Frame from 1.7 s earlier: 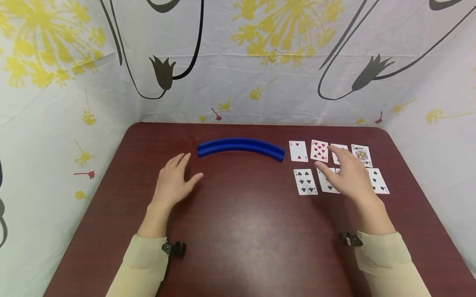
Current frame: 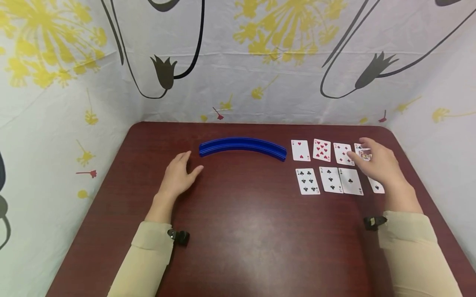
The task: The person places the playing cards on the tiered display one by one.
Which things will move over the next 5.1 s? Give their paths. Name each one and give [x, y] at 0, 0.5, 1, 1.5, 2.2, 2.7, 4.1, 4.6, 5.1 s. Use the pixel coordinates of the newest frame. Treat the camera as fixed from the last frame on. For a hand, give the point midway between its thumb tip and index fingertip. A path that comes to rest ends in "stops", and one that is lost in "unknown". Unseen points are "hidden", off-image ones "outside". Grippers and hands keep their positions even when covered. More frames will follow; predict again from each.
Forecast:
queen of spades card: [363, 153] [363, 153] [363, 153] [363, 153] [364, 154] [363, 153] [368, 151] [370, 152] [371, 144]
left hand: [200, 159] [201, 158] [202, 156] [203, 152] [204, 150] stops
right hand: [359, 146] [370, 146] [373, 147] [373, 150] [371, 151] [369, 152] [371, 152] [378, 146] [386, 139]

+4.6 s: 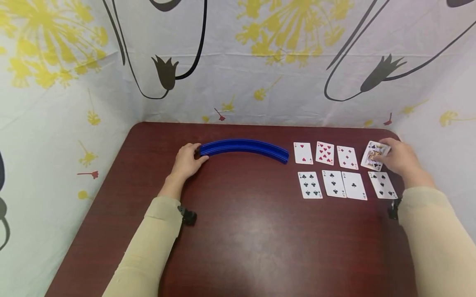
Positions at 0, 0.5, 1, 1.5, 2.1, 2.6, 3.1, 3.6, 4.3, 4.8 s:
queen of spades card: [375, 156] [376, 147] [372, 141] [366, 135] [356, 132] [347, 131] [336, 130] [324, 131] [308, 129] [296, 128]
right hand: [383, 149] [391, 142] [390, 138] [382, 132] [371, 127] [362, 126] [350, 124] [337, 125] [319, 123] [308, 123]

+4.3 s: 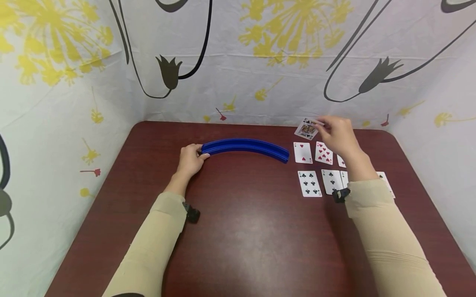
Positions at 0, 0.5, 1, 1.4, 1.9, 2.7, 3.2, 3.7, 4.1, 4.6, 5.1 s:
queen of spades card: [308, 129] [297, 127] [289, 128] [283, 128] [272, 129] [257, 131] [247, 132] [238, 132] [231, 134] [222, 136] [216, 136]
right hand: [319, 123] [308, 122] [300, 123] [293, 122] [282, 123] [266, 124] [256, 125] [246, 125] [240, 126] [230, 129] [224, 128]

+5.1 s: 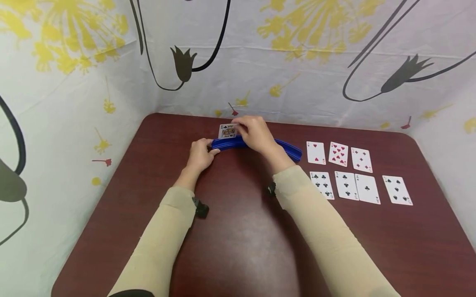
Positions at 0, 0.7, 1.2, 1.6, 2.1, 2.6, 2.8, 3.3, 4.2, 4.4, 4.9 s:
right hand: [236, 124] [232, 126] [231, 126] [237, 124] [255, 126] [269, 127] [274, 128] [288, 124] [331, 127] [340, 128] [362, 137]

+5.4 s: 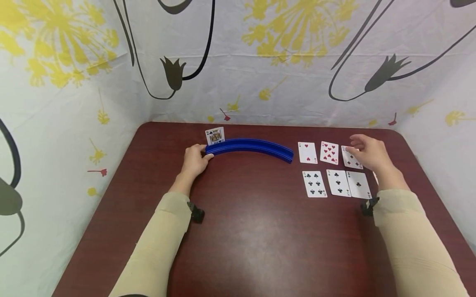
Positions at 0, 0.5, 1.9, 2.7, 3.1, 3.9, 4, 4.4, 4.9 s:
five of diamonds card: [352, 158] [352, 158] [350, 154] [353, 152] [356, 143] [354, 156] [350, 157] stops
right hand: [353, 143] [355, 148] [356, 153] [361, 145] [370, 136] [366, 144] [367, 144] [372, 148] [378, 157]

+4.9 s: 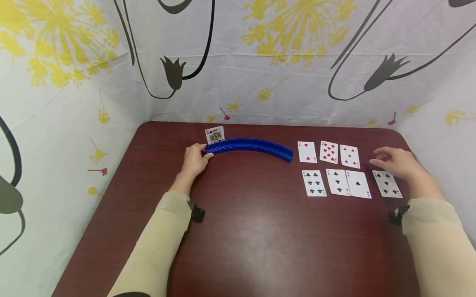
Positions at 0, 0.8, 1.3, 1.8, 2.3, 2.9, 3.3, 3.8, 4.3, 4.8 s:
five of spades card: [387, 184] [387, 184] [387, 184] [387, 184] [389, 184] [390, 182] [391, 178] [389, 163] [381, 159] [369, 151]
right hand: [377, 156] [385, 175] [390, 180] [390, 183] [389, 180] [394, 176] [399, 167] [402, 156] [395, 151] [381, 143]

